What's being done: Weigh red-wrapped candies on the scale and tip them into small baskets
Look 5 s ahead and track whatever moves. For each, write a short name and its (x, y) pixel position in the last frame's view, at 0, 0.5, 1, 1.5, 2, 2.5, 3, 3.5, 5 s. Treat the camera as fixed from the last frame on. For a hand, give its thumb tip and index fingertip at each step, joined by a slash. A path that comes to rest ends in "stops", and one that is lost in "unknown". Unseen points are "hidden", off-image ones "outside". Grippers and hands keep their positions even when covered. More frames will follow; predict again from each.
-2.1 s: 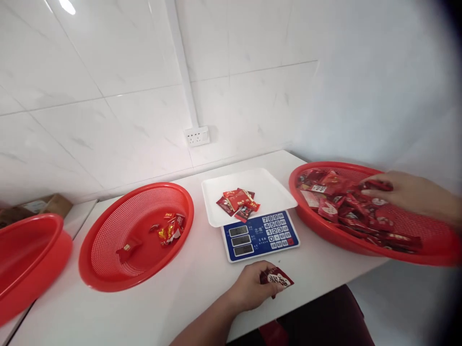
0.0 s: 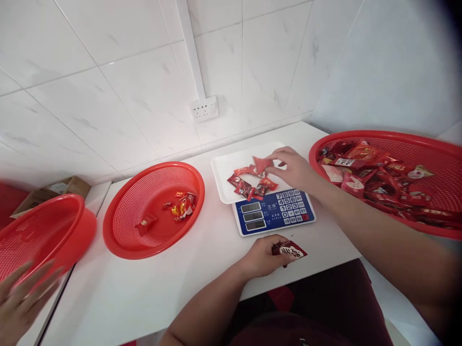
dark red candy packet with white label: (289, 251) (288, 250) (285, 249) (273, 223) (255, 175) stops
bright red and gold candy packet: (262, 164) (320, 210) (315, 252) (327, 240) (327, 241) (320, 241) stops
small red plastic basket: (40, 242) (40, 242) (40, 242) (40, 242) (40, 242) (40, 242) (40, 242) (131, 201) (162, 196)
left hand: (300, 259)/(296, 253) (302, 256)/(293, 251) (304, 257)/(286, 242) (285, 225)/(280, 220) (270, 215)/(269, 207) (296, 272)/(291, 266) (299, 278)/(293, 270) (165, 206)/(149, 198) (244, 158)/(235, 152)
right hand: (265, 170)/(262, 164) (335, 208)/(310, 204) (297, 251)/(298, 254) (316, 235)/(309, 240) (318, 239)/(311, 243) (311, 240)/(307, 245) (310, 239)/(306, 244) (311, 238)/(305, 244) (315, 237)/(307, 240)

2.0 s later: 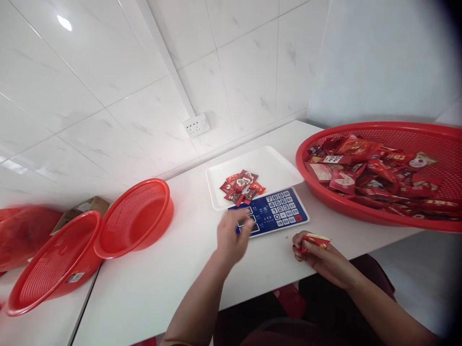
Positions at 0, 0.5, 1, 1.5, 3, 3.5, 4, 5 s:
bright red and gold candy packet: (315, 242) (309, 242) (307, 241) (308, 241) (310, 240) (307, 239) (310, 240) (299, 233)
small red plastic basket: (134, 218) (134, 218) (134, 218) (135, 214) (157, 209) stops
bunch of dark red candies: (230, 191) (230, 191) (230, 191) (230, 191) (221, 191) (179, 213) stops
left hand: (249, 220)/(250, 213) (285, 274)/(284, 268) (289, 280)/(286, 273) (165, 218)/(151, 211) (231, 168)/(224, 162) (203, 179)/(196, 172) (270, 180)/(262, 174) (194, 190)/(191, 185)
right hand: (302, 240)/(298, 245) (297, 242)/(295, 247) (296, 241)/(293, 246) (296, 239)/(293, 246) (299, 238)/(295, 242) (297, 238)/(292, 241) (299, 237)/(295, 238) (294, 240)/(286, 230)

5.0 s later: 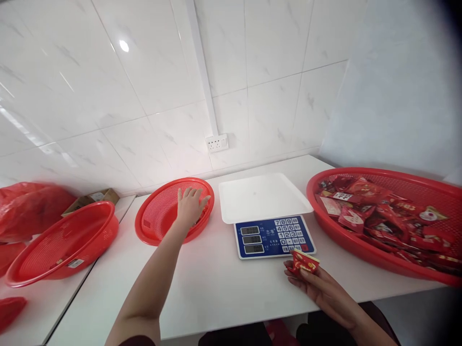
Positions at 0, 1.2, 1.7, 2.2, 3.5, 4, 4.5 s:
bright red and gold candy packet: (305, 262) (264, 203) stops
left hand: (209, 198)/(206, 194) (285, 281)/(288, 287) (284, 283)/(289, 288) (284, 287)/(290, 288) stops
right hand: (300, 266)/(292, 256) (364, 233)/(353, 212) unknown

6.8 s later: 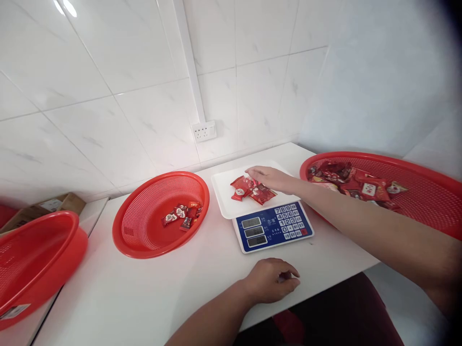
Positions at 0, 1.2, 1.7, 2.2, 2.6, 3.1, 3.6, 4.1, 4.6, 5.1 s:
small red candy packet: hidden hidden hidden (352, 176) (253, 200) (251, 198) (300, 255) (319, 300) hidden hidden
left hand: (298, 283)/(302, 279) (299, 284)/(302, 279) (298, 283)/(302, 279) (298, 283)/(301, 279) (298, 284)/(302, 279) (298, 284)/(302, 279) (303, 285)/(295, 255) (317, 311)/(311, 278) (309, 294)/(311, 288) (304, 287)/(309, 285)
right hand: (247, 172)/(243, 175) (326, 175)/(321, 170) unknown

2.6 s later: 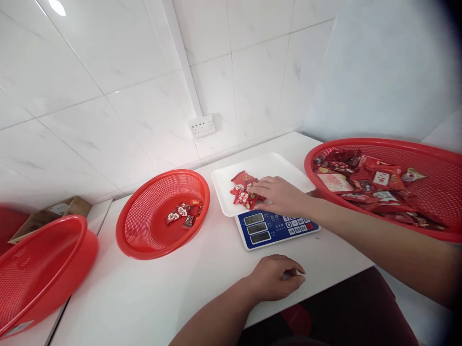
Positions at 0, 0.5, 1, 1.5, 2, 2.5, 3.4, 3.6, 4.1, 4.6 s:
small red candy packet: (254, 197) (252, 195) (305, 251) (327, 297) hidden hidden hidden hidden hidden hidden
left hand: (304, 281)/(308, 276) (304, 281)/(308, 276) (309, 282)/(300, 251) (323, 308)/(317, 275) (316, 291)/(318, 285) (310, 285)/(316, 282) (311, 282)/(313, 277) (311, 283)/(312, 277) (309, 279)/(311, 274) (308, 278)/(309, 273)
right hand: (255, 206)/(246, 193) (252, 201)/(248, 205) (294, 204)/(291, 205) (297, 223)/(294, 220) (318, 225)/(317, 220) (426, 244)/(423, 233) (347, 250)/(337, 246) (347, 250)/(337, 246) (347, 250)/(337, 245) (350, 253)/(335, 247)

